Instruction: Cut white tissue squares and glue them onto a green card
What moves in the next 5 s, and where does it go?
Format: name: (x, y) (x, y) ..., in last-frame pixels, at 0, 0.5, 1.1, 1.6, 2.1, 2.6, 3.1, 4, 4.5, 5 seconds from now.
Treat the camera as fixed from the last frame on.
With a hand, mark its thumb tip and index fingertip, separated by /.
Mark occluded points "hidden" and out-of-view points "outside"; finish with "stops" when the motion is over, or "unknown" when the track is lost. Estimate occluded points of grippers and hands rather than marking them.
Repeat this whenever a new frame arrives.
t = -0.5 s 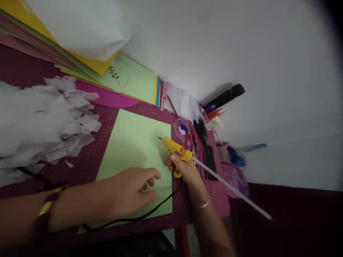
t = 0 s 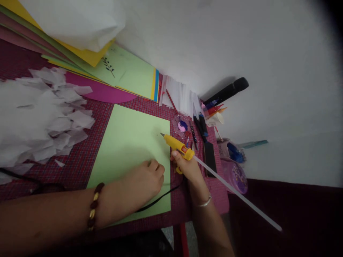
yellow hot glue gun with glue stick: (178, 147) (175, 149) (175, 148) (177, 148) (176, 148) (176, 146) (182, 147) (169, 150) (173, 152) (182, 155)
left hand: (154, 179)/(156, 177) (156, 180)/(158, 175) (156, 179)/(157, 176) (154, 179)/(154, 177) (154, 176)/(154, 176) (152, 176)/(154, 176) (173, 173)/(168, 180) (164, 178)/(161, 179) (168, 179)/(164, 182) (169, 190)/(168, 184)
right hand: (170, 151)/(173, 157) (166, 155)/(172, 158) (166, 155)/(173, 158) (165, 154)/(173, 158) (168, 153)/(174, 162) (168, 150)/(171, 156) (180, 149)/(173, 149) (196, 177)/(192, 173) (182, 167)/(191, 158) (171, 159)/(167, 158)

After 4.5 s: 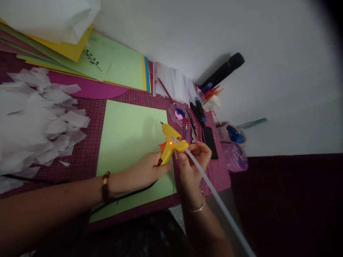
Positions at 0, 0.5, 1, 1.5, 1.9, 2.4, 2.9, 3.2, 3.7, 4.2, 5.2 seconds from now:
yellow hot glue gun with glue stick: (172, 140) (181, 141) (173, 135) (174, 134) (175, 136) stops
left hand: (170, 165)/(167, 168) (173, 174)/(171, 170) (167, 173)/(164, 179) stops
right hand: (182, 152)/(190, 143) (170, 146)/(167, 146) (168, 138)/(171, 151) (168, 138)/(170, 146) (168, 141)/(171, 146) (168, 142)/(173, 145) stops

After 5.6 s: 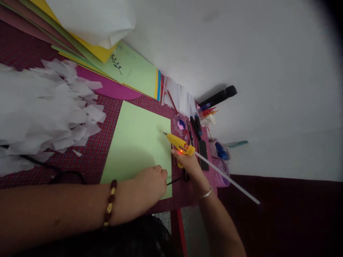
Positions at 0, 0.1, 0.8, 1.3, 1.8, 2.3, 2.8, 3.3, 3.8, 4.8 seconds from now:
left hand: (155, 185)/(157, 188) (153, 185)/(155, 188) (153, 183)/(155, 187) (155, 183)/(154, 187) (151, 179)/(152, 187) (152, 177)/(156, 184) (127, 166)/(142, 165) (122, 161)/(141, 137) (125, 160)/(140, 139) (124, 158)/(132, 143)
right hand: (170, 149)/(176, 152) (169, 149)/(176, 153) (169, 147)/(176, 151) (169, 147)/(176, 152) (170, 148)/(175, 152) (172, 147)/(175, 151) (174, 148)/(175, 150) (172, 145)/(174, 146) (173, 147)/(172, 146) (172, 145)/(174, 144)

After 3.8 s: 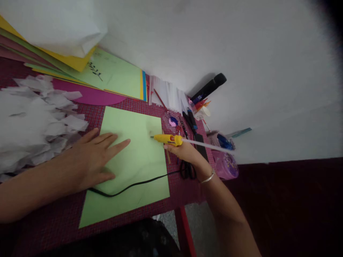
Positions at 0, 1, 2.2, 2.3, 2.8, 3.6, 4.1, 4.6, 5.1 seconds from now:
yellow hot glue gun with glue stick: (169, 140) (170, 138) (171, 138) (170, 137) (170, 137) (164, 132) (178, 132) (176, 144) (168, 145)
left hand: (115, 166)/(127, 142) (114, 164)/(121, 148) (114, 163)/(120, 148) (114, 163)/(120, 148) (114, 164)/(121, 148) (115, 162)/(121, 148) (139, 161)/(144, 146) (174, 166)/(171, 167) (174, 169)/(170, 170)
right hand: (164, 145)/(164, 145) (162, 144)/(166, 142) (163, 145)/(168, 146) (162, 146)/(168, 147) (162, 144)/(168, 146) (165, 142)/(165, 141) (172, 131)/(170, 133) (168, 154)/(162, 147) (199, 168)/(195, 165)

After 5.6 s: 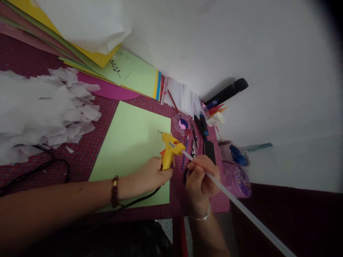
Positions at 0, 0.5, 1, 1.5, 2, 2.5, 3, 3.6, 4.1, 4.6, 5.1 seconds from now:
yellow hot glue gun with glue stick: (171, 146) (171, 145) (170, 145) (170, 144) (170, 144) (170, 145) (170, 144) (171, 145) (176, 145) (179, 138) (180, 139)
left hand: (172, 171)/(167, 176) (171, 169)/(166, 172) (170, 170)/(166, 172) (170, 171)/(166, 172) (170, 172)/(166, 172) (169, 170)/(165, 173) (169, 172)/(166, 173) (169, 172)/(166, 174) (172, 170)/(170, 172) (178, 176)/(173, 172) (161, 169)/(163, 170)

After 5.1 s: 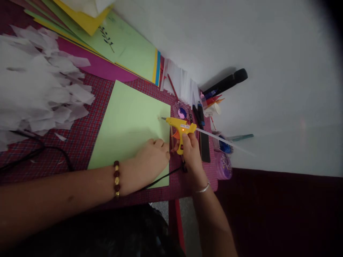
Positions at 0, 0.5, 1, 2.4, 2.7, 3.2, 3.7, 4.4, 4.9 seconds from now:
right hand: (182, 132)/(180, 135) (185, 133)/(184, 134) (186, 134)/(182, 132) (170, 135)/(172, 133) (171, 136)/(172, 136) (170, 136)/(172, 134) (170, 135)/(173, 133) (169, 136)/(171, 134) (168, 135)/(168, 131)

